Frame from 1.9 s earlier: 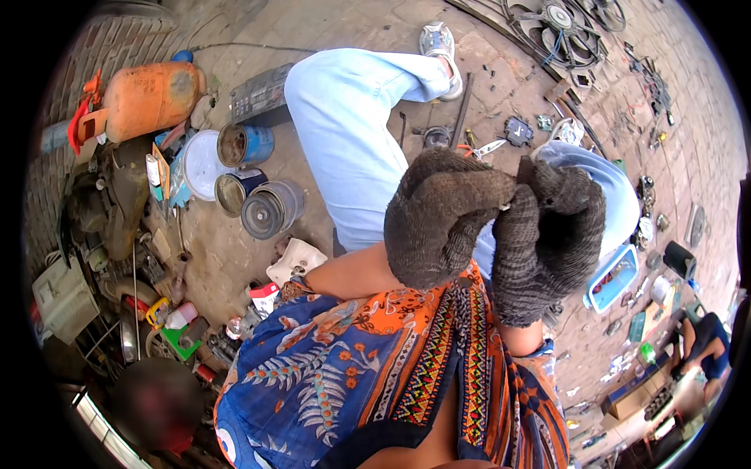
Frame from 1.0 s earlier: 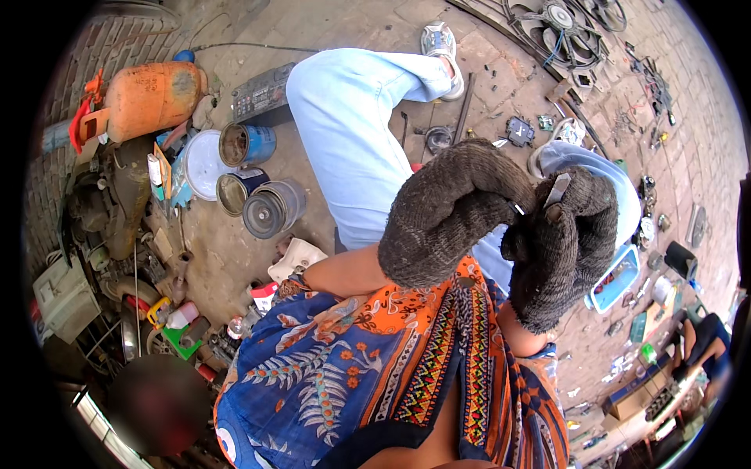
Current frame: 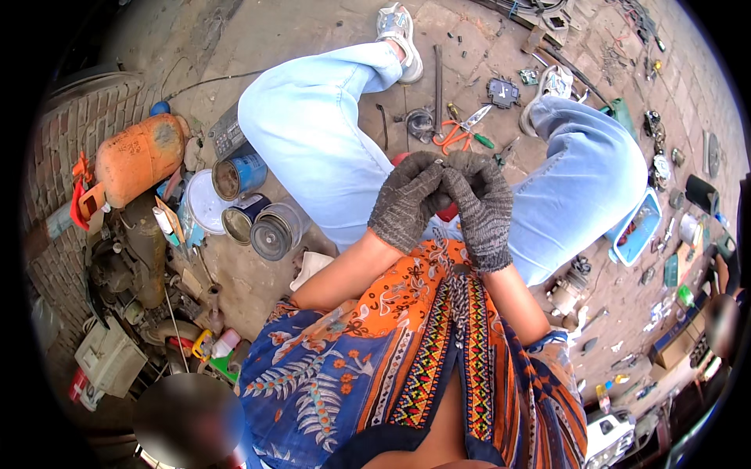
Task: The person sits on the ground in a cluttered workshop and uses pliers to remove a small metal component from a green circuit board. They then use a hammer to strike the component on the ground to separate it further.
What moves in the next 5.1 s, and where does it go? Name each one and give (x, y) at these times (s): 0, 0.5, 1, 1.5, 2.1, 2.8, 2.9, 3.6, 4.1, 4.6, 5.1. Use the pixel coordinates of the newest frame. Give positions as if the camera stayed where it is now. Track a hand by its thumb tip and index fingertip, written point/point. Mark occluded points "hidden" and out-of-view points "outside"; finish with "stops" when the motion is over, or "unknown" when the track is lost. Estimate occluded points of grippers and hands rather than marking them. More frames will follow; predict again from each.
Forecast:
small metal component: (441, 163) (455, 178) (466, 171) (447, 156) hidden hidden hidden hidden hidden hidden hidden
black and yellow sandpaper: hidden hidden hidden (499, 209) (499, 209) (616, 184) (672, 146) (465, 27) (453, 16) (455, 24) (457, 25)
left hand: (433, 171)/(439, 164) (450, 191)/(449, 182) (451, 186)/(452, 180) (436, 167)/(438, 164) outside outside outside (446, 67)/(478, 52) (462, 57)/(483, 46) (463, 62)/(482, 58) (465, 67)/(485, 60)
right hand: (450, 177)/(453, 163) (465, 183)/(459, 179) (476, 173)/(466, 172) (453, 161)/(452, 157) (518, 213)/(519, 214) (602, 194)/(606, 200) (652, 162)/(658, 168) (486, 64)/(486, 70) (483, 51)/(485, 55) (493, 42)/(499, 45) (488, 39)/(497, 41)

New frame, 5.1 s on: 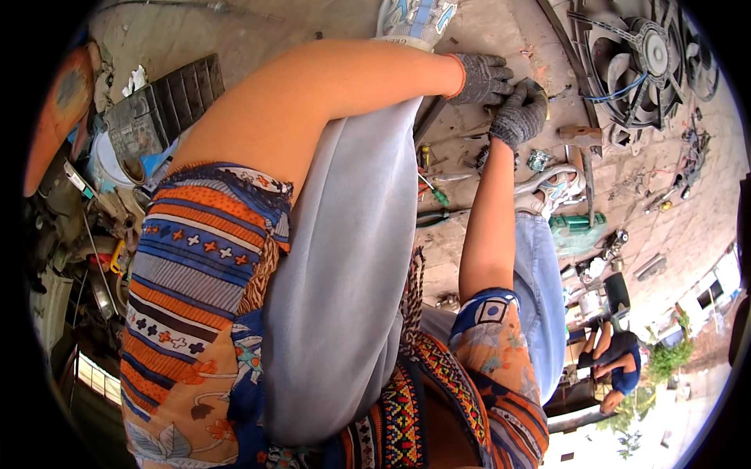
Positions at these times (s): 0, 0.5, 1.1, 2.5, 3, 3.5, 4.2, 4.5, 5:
small metal component: hidden hidden hidden (533, 128) (522, 132) (499, 109) (547, 144) hidden hidden
black and yellow sandpaper: (516, 94) (500, 102) (499, 111) (519, 96) (518, 98) (517, 97) (512, 102) stops
left hand: (480, 96)/(503, 98) (477, 98)/(498, 100) (475, 98)/(498, 99) (456, 91)/(495, 95) (462, 90)/(493, 94) (460, 87)/(493, 97) (515, 118)/(529, 108) (517, 173)/(518, 157) (486, 52)/(481, 42)
right hand: (523, 89)/(528, 92) (519, 88)/(526, 94) (519, 87)/(527, 92) (541, 129)/(528, 133) (530, 137)/(521, 128) (511, 112)/(503, 108) (556, 174)/(564, 164) (524, 184)/(528, 174) (583, 164)/(594, 173)

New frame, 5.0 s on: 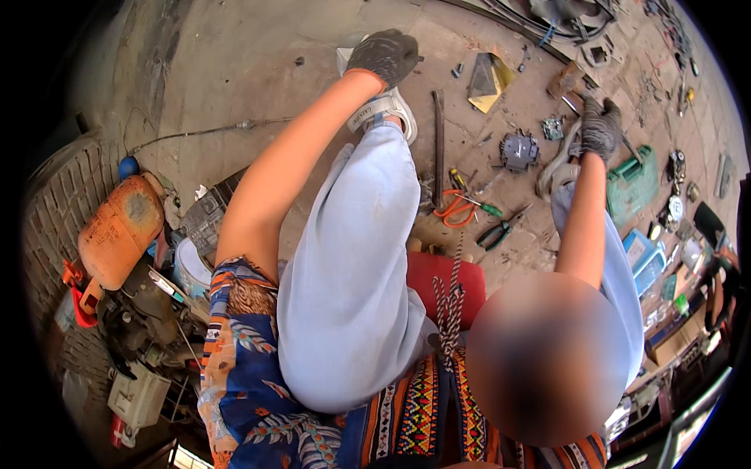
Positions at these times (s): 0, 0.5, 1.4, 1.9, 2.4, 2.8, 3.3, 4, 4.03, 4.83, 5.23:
hammer: (583, 106) (595, 117) (546, 84) (444, 78) (443, 81) (465, 60) (433, 45) (435, 41) (435, 46) (426, 90) (431, 85)
left hand: (416, 58)/(411, 53) (416, 46)/(408, 39) (366, 39)/(364, 32) (369, 44)/(366, 32) (366, 44)/(360, 29) (362, 44)/(356, 29) stops
right hand: (587, 98)/(606, 102) (606, 136)/(608, 130) (561, 134)/(574, 143) (460, 105)/(460, 127) (454, 119)/(460, 104) (462, 105)/(470, 117) (456, 100)/(461, 96) (450, 93)/(459, 99) (450, 94)/(457, 98) (454, 129)/(461, 112) (461, 133)/(467, 114)

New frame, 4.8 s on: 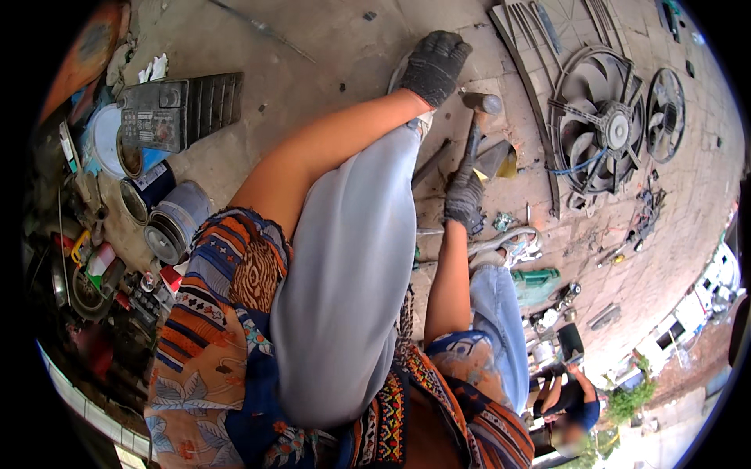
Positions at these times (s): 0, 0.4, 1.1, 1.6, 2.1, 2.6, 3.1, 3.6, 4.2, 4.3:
small metal component: (476, 94) (476, 94) (476, 94) (476, 94) (476, 94) (499, 120) (521, 150) (553, 186) (552, 184) hidden
hammer: (472, 143) (486, 152) (490, 175) (506, 198) stops
left hand: (455, 63)/(468, 48) (459, 66)/(470, 54) (470, 88)/(473, 86) (500, 128)/(501, 127) (450, 138)/(466, 132) (464, 80)/(471, 78) (513, 140)/(517, 131) (540, 183)/(551, 169) (541, 175)/(544, 168) (539, 177)/(542, 167)
right hand: (453, 170)/(466, 162) (458, 180)/(473, 170) (484, 179)/(465, 188) (489, 180)/(492, 173) (466, 153)/(465, 152) (473, 152)/(471, 148) (517, 162)/(513, 156) (543, 188)/(543, 182) (528, 185)/(545, 188) (528, 185)/(544, 188)

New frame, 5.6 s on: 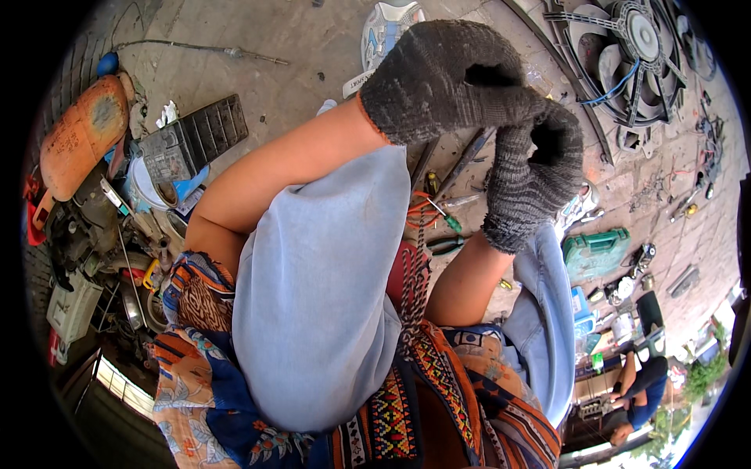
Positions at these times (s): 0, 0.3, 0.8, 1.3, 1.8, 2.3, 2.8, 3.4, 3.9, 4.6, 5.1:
small metal component: hidden (526, 100) (536, 111) (546, 123) (539, 120) (538, 100) (500, 70) (470, 51) stops
hammer: (479, 141) (479, 141) (479, 141) (479, 141) (479, 141) (479, 141) (479, 141) (500, 118) (501, 112) (502, 98) (492, 92)
left hand: (520, 106)/(520, 76) (506, 63)/(521, 73) (516, 107)/(525, 86) (524, 126)/(540, 99) (510, 105)/(526, 94) (507, 109)/(520, 87) (481, 52)/(483, 50) (466, 34)/(460, 30) (461, 17)/(463, 7) (453, 5)/outside (459, 11)/(456, 2)
right hand: (512, 110)/(535, 106) (533, 111)/(531, 109) (528, 108)/(529, 107) (546, 124)/(562, 121) (532, 124)/(553, 119) (540, 120)/(537, 104) (532, 108)/(543, 104) (480, 131)/(493, 130) (500, 123)/(479, 130) (508, 127)/(481, 138) (490, 123)/(477, 136)

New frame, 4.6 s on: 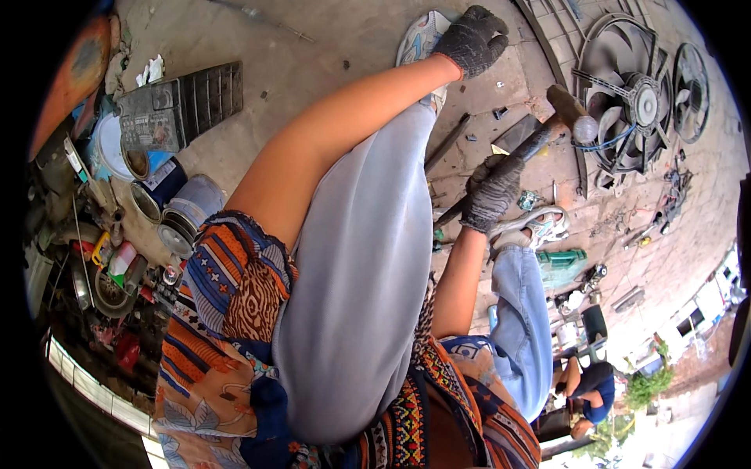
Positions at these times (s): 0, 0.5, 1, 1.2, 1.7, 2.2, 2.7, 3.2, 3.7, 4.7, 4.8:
small metal component: (500, 84) (500, 84) (500, 84) (500, 84) (500, 84) (500, 84) (500, 84) hidden hidden (545, 145) (550, 154)
hammer: (534, 142) (525, 133) (514, 129) (497, 129) (499, 152) (511, 125) (509, 125) (516, 159) (519, 201) (560, 199) (560, 199)
left hand: (502, 37)/(504, 27) (503, 43)/(502, 33) (500, 43)/(500, 33) (505, 48)/(505, 40) (498, 72)/(504, 62) (504, 29)/(506, 28) (504, 30)/(505, 29) (495, 74)/(497, 60) (503, 67)/(506, 67) (540, 134)/(538, 129) (545, 141)/(543, 137)
right hand: (515, 157)/(487, 160) (501, 151)/(482, 157) (493, 144)/(479, 156) (491, 138)/(468, 150) (489, 162)/(467, 171) (497, 139)/(468, 147) (494, 132)/(477, 143) (500, 163)/(486, 179) (520, 195)/(505, 201) (528, 148)/(525, 141) (537, 155)/(532, 148)

